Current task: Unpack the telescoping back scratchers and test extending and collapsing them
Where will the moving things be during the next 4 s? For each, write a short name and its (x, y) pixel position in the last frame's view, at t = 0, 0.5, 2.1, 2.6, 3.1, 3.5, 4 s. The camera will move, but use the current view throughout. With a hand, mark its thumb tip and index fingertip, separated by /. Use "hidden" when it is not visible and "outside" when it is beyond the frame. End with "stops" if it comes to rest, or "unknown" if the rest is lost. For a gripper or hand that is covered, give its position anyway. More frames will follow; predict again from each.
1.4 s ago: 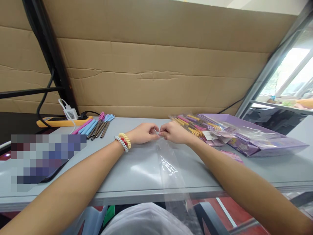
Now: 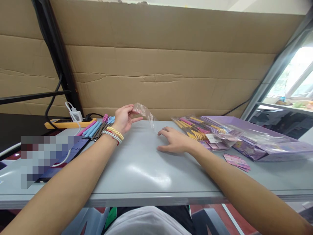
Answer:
empty clear plastic sleeve: (147, 114) (163, 108) (215, 115) hidden hidden hidden hidden
left hand: (134, 109)/(133, 106) (146, 110)/(151, 104) (147, 122)/(146, 119) (136, 127)/(132, 126) (140, 131)/(135, 131) stops
right hand: (159, 149)/(158, 136) (158, 133)/(168, 118) unknown

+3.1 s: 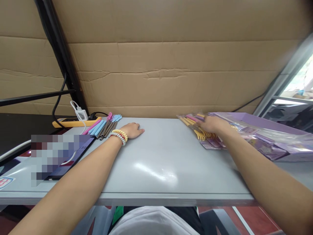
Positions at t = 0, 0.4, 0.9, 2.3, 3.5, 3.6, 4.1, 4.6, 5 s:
pink telescoping back scratcher: hidden hidden (192, 117) (152, 133) (146, 132) (146, 132) (148, 132) (147, 130) (147, 129)
clear plastic sleeve with pink label: hidden hidden (193, 118) (150, 133) (145, 132) (145, 132) (148, 133) (146, 131) (146, 129)
pink handle grip: hidden hidden (178, 111) (159, 141) (160, 136) (160, 136) (162, 134) stops
left hand: (144, 129)/(139, 129) (144, 130)/(139, 129) (145, 130)/(139, 129) (159, 133)/(152, 134) (157, 133)/(158, 136) (157, 132)/(157, 136) (159, 137)/(161, 130) (157, 134)/(157, 134) (157, 130)/(158, 131)
right hand: (196, 122)/(203, 123) (198, 126)/(204, 127) (197, 119)/(196, 120) (166, 137)/(165, 137) (165, 147)/(162, 136) (164, 144)/(163, 135) (172, 133)/(172, 130) (172, 135)/(171, 133) (174, 130)/(170, 131)

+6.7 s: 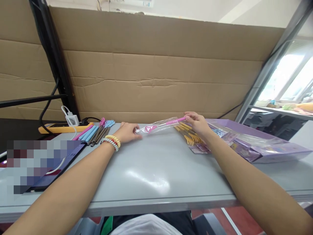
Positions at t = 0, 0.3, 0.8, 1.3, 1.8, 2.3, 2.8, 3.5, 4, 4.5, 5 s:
pink telescoping back scratcher: (167, 123) (188, 117) (187, 105) (142, 123) (150, 132) (156, 130) (162, 133) (186, 119) (181, 116) (178, 118) (170, 116)
clear plastic sleeve with pink label: (156, 127) (152, 128) (145, 134) stops
pink handle grip: (178, 120) (200, 114) (194, 109) (150, 131) (131, 150) hidden hidden hidden (124, 118) (119, 119) (109, 115)
left hand: (143, 137)/(139, 131) (140, 138)/(136, 134) (141, 125)/(138, 123) (141, 113)/(142, 122) (161, 131)/(153, 137) (160, 128)/(159, 127) (166, 134)/(163, 137) (144, 126)/(141, 130) (128, 118)/(126, 122) (125, 120)/(121, 123) (113, 112)/(107, 112)
right hand: (184, 116)/(183, 119) (209, 109)/(208, 113) (200, 110)/(203, 111) (156, 141)/(160, 138) (164, 132)/(163, 119) (163, 127)/(159, 132) (163, 126)/(168, 139) (231, 109)/(238, 114) (247, 111)/(250, 115) unknown

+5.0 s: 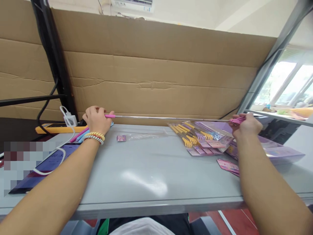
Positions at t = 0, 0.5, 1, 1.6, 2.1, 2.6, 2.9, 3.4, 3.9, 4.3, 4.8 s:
pink telescoping back scratcher: (169, 118) (180, 120) (175, 116) (168, 118) (172, 117) (164, 124) (168, 122) (169, 123) (210, 119) (178, 118) (163, 109)
pink handle grip: (109, 116) (111, 116) (110, 114) (109, 118) (114, 117) (152, 127) (157, 126) (158, 128) (185, 123) (157, 134) (149, 129)
left hand: (112, 113)/(107, 113) (107, 113)/(105, 114) (108, 117)/(104, 111) (107, 121)/(104, 120) (109, 121)/(108, 120) (151, 131)/(145, 138) (155, 128)/(148, 137) (158, 134)/(154, 136) (162, 135)/(157, 142) (164, 133)/(160, 133) (154, 128)/(154, 129)

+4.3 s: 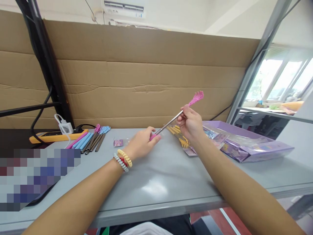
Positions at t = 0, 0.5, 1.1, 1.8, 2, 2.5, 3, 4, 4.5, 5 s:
pink telescoping back scratcher: (173, 120) (158, 112) (164, 118) (177, 122) (180, 121) (186, 117) (175, 133) (170, 134) stops
pink handle grip: (153, 136) (145, 133) (155, 138) (161, 139) (162, 137) (142, 131) (148, 135) hidden hidden hidden
left hand: (160, 135)/(156, 135) (149, 131)/(150, 132) (163, 141)/(160, 142) (173, 136)/(159, 147) (170, 140)/(162, 144) (143, 131)/(143, 134) (150, 133)/(152, 130) (95, 128)/(80, 131) (89, 131)/(76, 133) (94, 131)/(82, 133)
right hand: (184, 102)/(182, 109) (156, 115)/(151, 118) (163, 117)/(161, 120) (179, 117)/(179, 117) (183, 116)/(185, 116) (185, 114)/(183, 115) (170, 127)/(169, 133) (165, 127)/(165, 132) stops

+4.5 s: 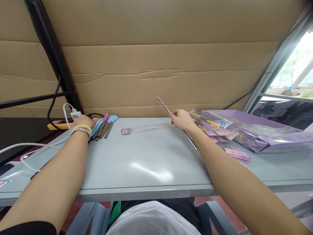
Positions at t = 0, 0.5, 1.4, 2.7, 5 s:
pink telescoping back scratcher: (177, 123) (176, 123) (171, 108) (156, 115) (155, 117)
left hand: (97, 120)/(85, 122) (101, 119)/(91, 122) (163, 124)/(156, 133) (146, 121)/(141, 125) unknown
right hand: (171, 116)/(171, 120) (170, 116)/(170, 120) (164, 108)/(169, 112) (172, 106)/(176, 105) (153, 124)/(156, 130)

